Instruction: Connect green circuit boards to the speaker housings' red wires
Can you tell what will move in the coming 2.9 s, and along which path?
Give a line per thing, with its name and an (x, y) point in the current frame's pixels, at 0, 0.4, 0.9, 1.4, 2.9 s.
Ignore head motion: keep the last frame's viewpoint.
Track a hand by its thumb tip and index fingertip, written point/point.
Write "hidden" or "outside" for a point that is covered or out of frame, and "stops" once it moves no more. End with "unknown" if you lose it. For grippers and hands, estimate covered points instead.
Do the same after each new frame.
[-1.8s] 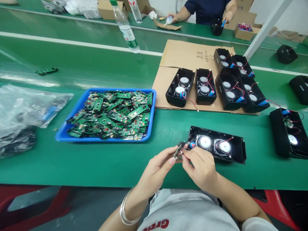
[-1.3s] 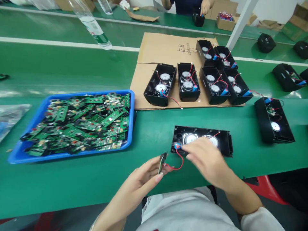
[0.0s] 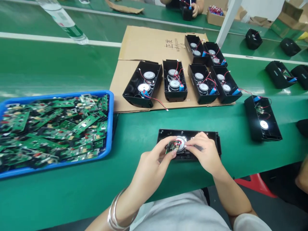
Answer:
left hand: (175, 150)/(179, 140) (177, 150)/(181, 138) (176, 152)/(187, 147) (176, 151)/(181, 141) (179, 150)/(182, 143)
right hand: (186, 145)/(184, 147) (183, 147)/(181, 151) (183, 146)/(178, 143) (197, 140)/(196, 137) (186, 146)/(185, 151)

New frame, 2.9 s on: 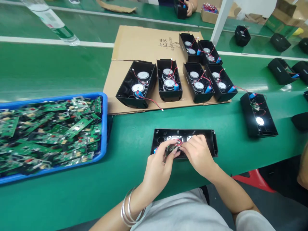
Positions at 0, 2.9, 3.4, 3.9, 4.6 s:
black speaker housing: (137, 84) (176, 137) (182, 141) stops
green circuit board: hidden outside outside outside (104, 181)
left hand: (174, 150)/(177, 143) (33, 61)/(46, 64) outside outside (119, 179)/(126, 160)
right hand: (181, 145)/(181, 150) (137, 154)/(139, 160) unknown

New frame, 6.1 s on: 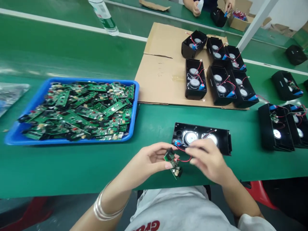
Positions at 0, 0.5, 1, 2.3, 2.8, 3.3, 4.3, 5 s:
green circuit board: (173, 163) (187, 164) (197, 144) (200, 142) (199, 146) (196, 146) (198, 142) (196, 138)
left hand: (174, 165)/(176, 151) (188, 166)/(186, 157) (194, 148)/(194, 141) (198, 146)/(202, 139) (197, 148)/(204, 145) (193, 150)/(193, 143) (193, 147)/(194, 140) (195, 141)/(197, 132)
right hand: (193, 154)/(187, 153) (193, 147)/(194, 150) (214, 140)/(210, 143) (204, 145)/(201, 150) (203, 143)/(198, 142) (210, 138)/(207, 142) (206, 138)/(204, 135) (200, 143)/(198, 146)

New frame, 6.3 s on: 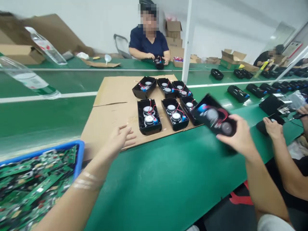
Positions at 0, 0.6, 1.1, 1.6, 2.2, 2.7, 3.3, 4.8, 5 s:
black speaker housing: (215, 119) (223, 123) (231, 126) stops
black speaker housing: (149, 116) (138, 133) (166, 185) (165, 182) stops
green circuit board: hidden hidden hidden hidden outside (95, 207) (87, 225) (114, 224) (109, 227)
left hand: (132, 128)/(130, 125) (133, 128)/(136, 131) (156, 176)/(161, 169) (46, 151)/(38, 147) outside (93, 205)/(100, 182) (83, 224)/(91, 204) outside/(110, 220) outside/(113, 207)

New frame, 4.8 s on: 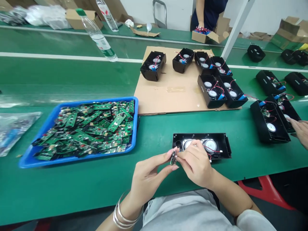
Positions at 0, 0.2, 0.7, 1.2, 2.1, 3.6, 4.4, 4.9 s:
green circuit board: (174, 157) (170, 157) (188, 161) (192, 146) (193, 147) (193, 145) (194, 144) (196, 149)
left hand: (176, 166)/(174, 152) (175, 164)/(173, 145) (193, 166)/(192, 159) (194, 150)/(196, 142) (193, 149)/(197, 143) (198, 147)/(195, 141) (200, 147)/(199, 141) (198, 151)/(203, 146)
right hand: (178, 155)/(175, 161) (196, 150)/(189, 150) (207, 153)/(205, 159) (206, 138)/(204, 142) (198, 146)/(198, 150) (201, 147)/(200, 150) (203, 149)/(197, 151) (200, 148)/(202, 149)

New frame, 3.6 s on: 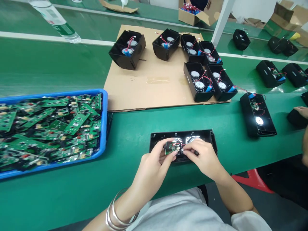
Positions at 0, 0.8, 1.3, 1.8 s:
green circuit board: (172, 148) (174, 147) (176, 153) (174, 151)
left hand: (177, 150)/(176, 142) (180, 151)/(180, 142) (178, 155)/(185, 148) (176, 153)/(179, 145)
right hand: (183, 149)/(182, 152) (184, 152)/(178, 154) (182, 150)/(185, 151) (186, 157)/(188, 142)

